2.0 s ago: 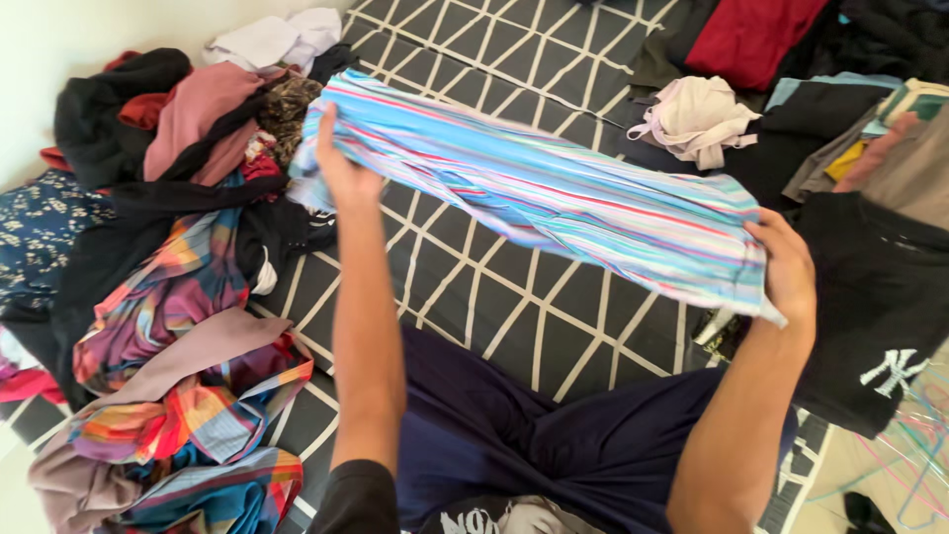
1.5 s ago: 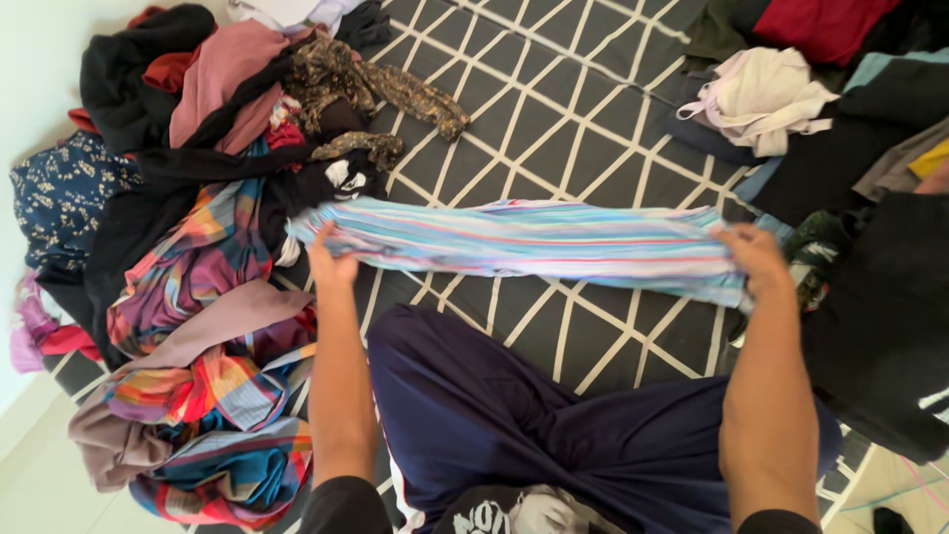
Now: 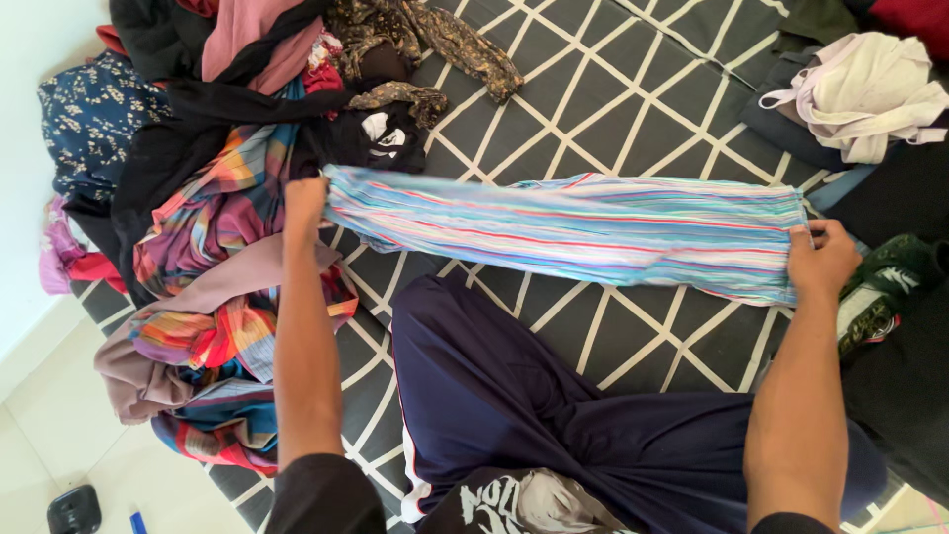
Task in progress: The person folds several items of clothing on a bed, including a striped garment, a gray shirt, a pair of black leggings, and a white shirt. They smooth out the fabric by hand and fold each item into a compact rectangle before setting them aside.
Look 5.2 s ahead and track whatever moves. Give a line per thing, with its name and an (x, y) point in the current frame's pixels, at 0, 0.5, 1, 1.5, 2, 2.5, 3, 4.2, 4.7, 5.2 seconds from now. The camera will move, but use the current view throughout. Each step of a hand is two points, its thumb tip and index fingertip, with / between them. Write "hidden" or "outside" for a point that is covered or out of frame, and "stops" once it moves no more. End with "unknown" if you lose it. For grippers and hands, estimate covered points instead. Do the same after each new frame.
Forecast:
blue striped pants: (571, 227) (583, 234) (577, 235) (582, 233) (609, 212) (607, 230) (593, 229) (577, 229) (580, 234) (571, 236)
left hand: (331, 190)/(334, 192) (352, 221)/(349, 215) (339, 207)/(328, 193) (366, 179)/(355, 182) (659, 254)/(669, 235) (377, 215)/(366, 217) (360, 223)/(358, 227) (338, 229)/(338, 224) (347, 208)/(345, 211) (324, 200)/(323, 201)
right hand: (797, 233)/(807, 232) (790, 232)/(811, 221) (577, 244)/(592, 218) (602, 234)/(609, 216) (768, 221)/(736, 193) (749, 211)/(788, 213) (694, 228)/(735, 207) (714, 190)/(730, 173) (772, 227)/(795, 224) (784, 214)/(807, 216)

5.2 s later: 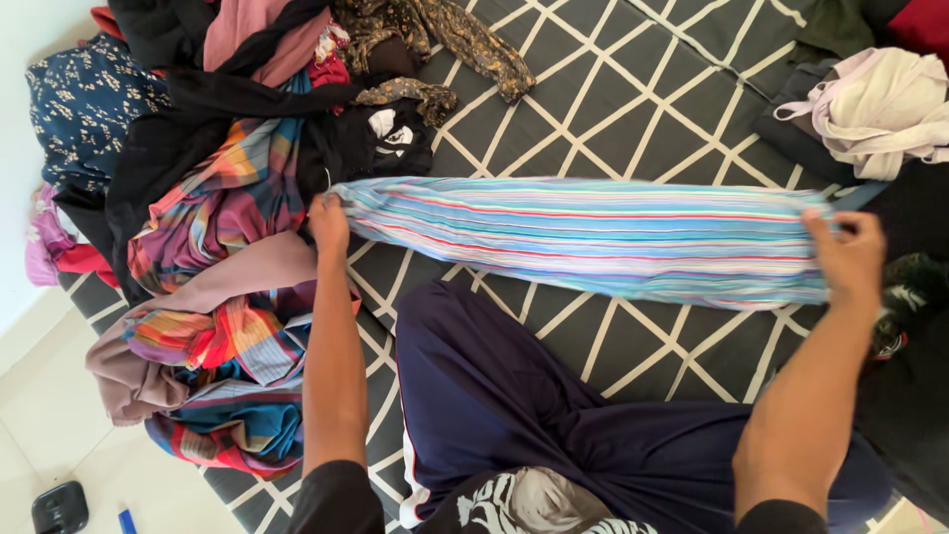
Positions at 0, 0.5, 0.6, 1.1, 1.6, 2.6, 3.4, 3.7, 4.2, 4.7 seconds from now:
blue striped pants: (586, 237) (588, 230) (587, 227) (605, 233) (599, 226) (637, 231) (646, 225) (666, 223) (667, 226) (578, 227)
left hand: (334, 194)/(334, 195) (339, 200)/(332, 204) (342, 199)/(331, 198) (384, 220)/(359, 219) (377, 212)/(365, 221) (547, 221)/(543, 186) (442, 197)/(429, 192) (721, 266)/(722, 210) (538, 217)/(517, 214) (448, 201)/(443, 202)
right hand: (806, 220)/(829, 223) (729, 210)/(733, 199) (612, 215)/(612, 212) (461, 233)/(465, 236) (506, 218)/(506, 218) (578, 183)/(588, 162) (701, 219)/(716, 211) (729, 231)/(737, 222) (696, 217)/(712, 209) (719, 214)/(717, 210)

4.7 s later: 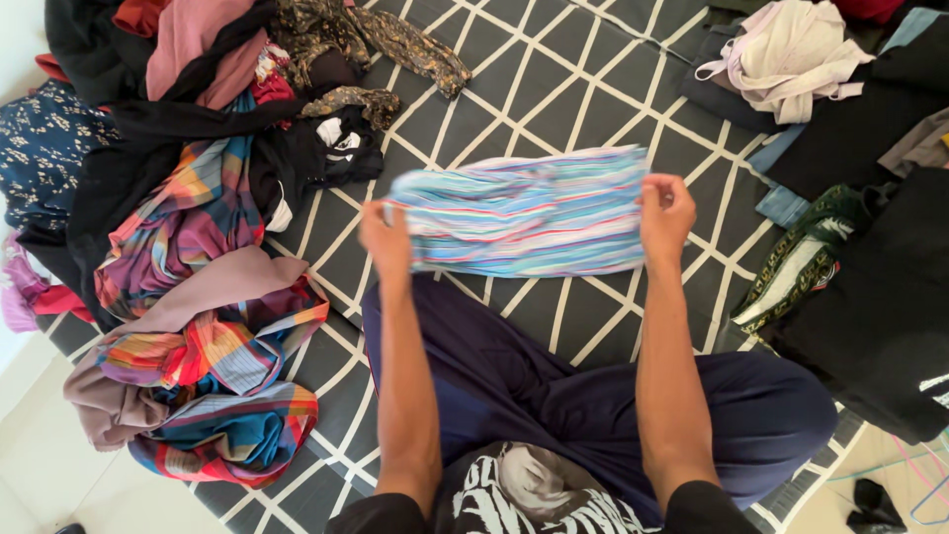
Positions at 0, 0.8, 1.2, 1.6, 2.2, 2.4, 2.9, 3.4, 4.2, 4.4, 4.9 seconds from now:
blue striped pants: (522, 215) (585, 213) (578, 231) (595, 163) (569, 202) (566, 205) (565, 208) (628, 79) outside outside outside
left hand: (398, 205)/(393, 207) (534, 188)/(505, 187) (517, 239)/(512, 232) (514, 183)/(512, 184) (489, 234)/(499, 249) (493, 211)/(485, 217) (538, 172)/(524, 174) (599, 16)/(595, 8) outside (650, 10)/outside (572, 182)/(577, 148)
right hand: (648, 188)/(647, 184) (603, 254)/(576, 297) (584, 252)/(600, 238) (617, 188)/(631, 166) (638, 248)/(650, 241) (631, 223)/(641, 227) (595, 195)/(613, 180) (682, 62)/(706, 29) outside outside (593, 179)/(600, 151)

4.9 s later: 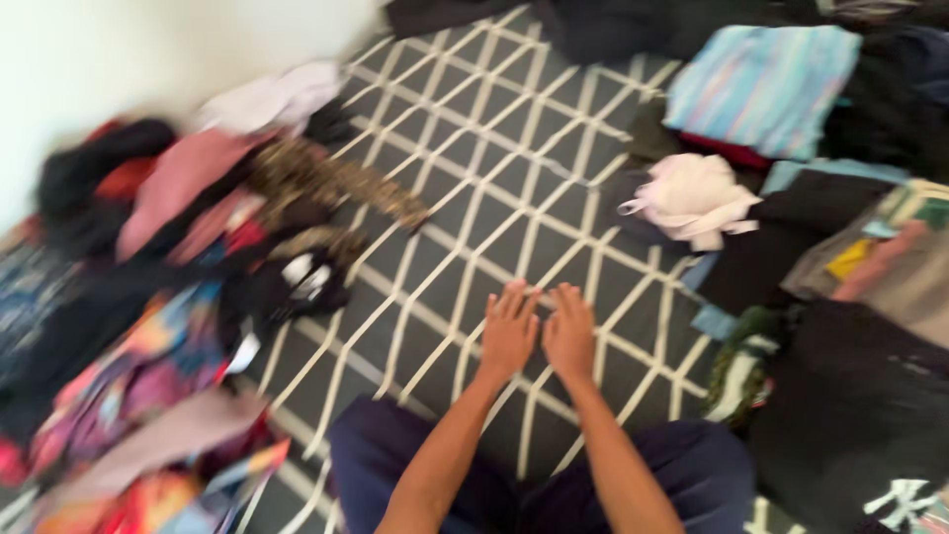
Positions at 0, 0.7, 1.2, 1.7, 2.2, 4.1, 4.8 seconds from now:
dark gray shirt: (329, 125) (329, 125) (329, 125) (381, 181) (403, 198) (580, 234) (519, 290)
left hand: (536, 320)/(538, 290) (373, 253)/(374, 236) (364, 233)/(346, 205) (351, 254)/(333, 228) (434, 269)/(392, 232) unknown
right hand: (555, 317)/(558, 292) (425, 272)/(419, 268) (394, 152)/(403, 128) (419, 214)/(421, 217) (448, 147)/(452, 144) (672, 297)/(677, 292) (590, 327)/(587, 303)

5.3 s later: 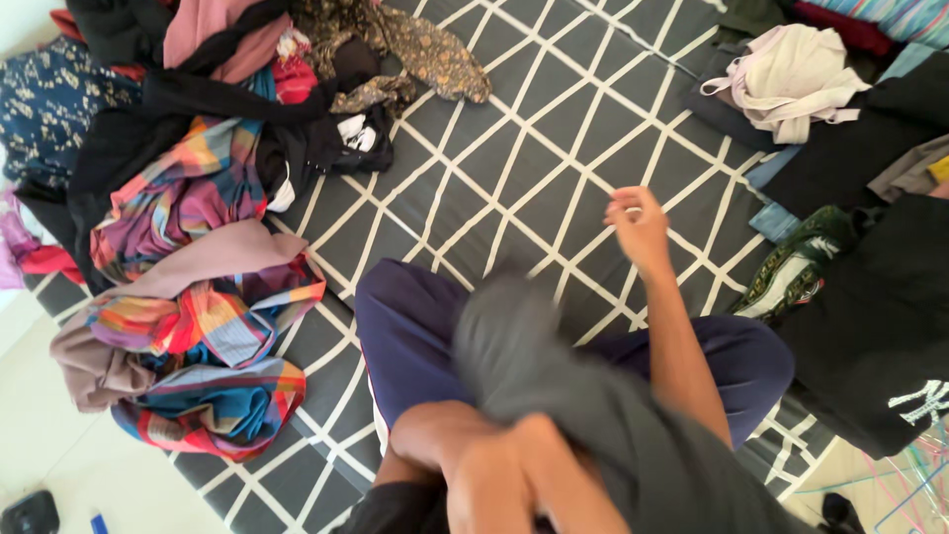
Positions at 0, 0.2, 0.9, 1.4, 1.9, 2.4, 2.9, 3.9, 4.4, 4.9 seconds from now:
dark gray shirt: (608, 415) (618, 455) (526, 237) (570, 151) (574, 92) (562, 102) (465, 163) (589, 226) (591, 183) (554, 130)
left hand: (530, 413)/(527, 402) (520, 414)/(525, 387) (533, 171)/(520, 109) (470, 116)/(465, 80) outside outside (410, 37)/(468, 8) (570, 181)/(563, 154) (519, 65)/(491, 75) (328, 46)/(340, 2)
right hand: (616, 206)/(615, 198) (578, 222)/(571, 214) (605, 169)/(605, 159) (773, 82)/(769, 60) unknown

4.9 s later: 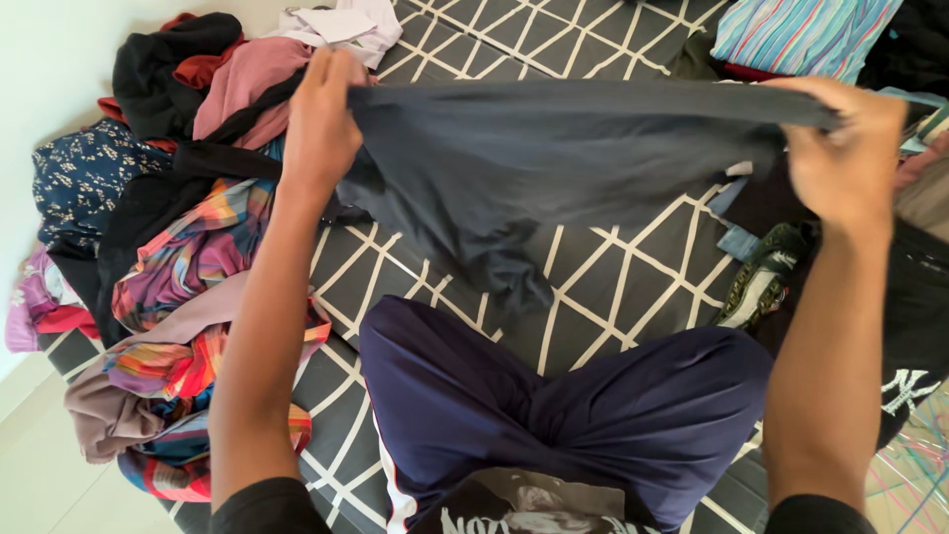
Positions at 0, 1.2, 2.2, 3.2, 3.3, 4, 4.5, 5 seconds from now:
dark gray shirt: (534, 163) (537, 179) (524, 168) (566, 193) (552, 185) (521, 150) (520, 155) (527, 162)
left hand: (344, 104)/(355, 70) (354, 40)/(325, 9) (446, 303)/(473, 281) outside outside (405, 277)/(382, 292) (427, 286)/(416, 265) (414, 287)/(429, 279)
right hand: (790, 110)/(775, 89) (729, 59)/(742, 70) (648, 238)/(638, 218) (813, 57)/(825, 40) (772, 41)/(785, 27) (636, 246)/(638, 210) (678, 230)/(675, 216) (689, 234)/(678, 228)

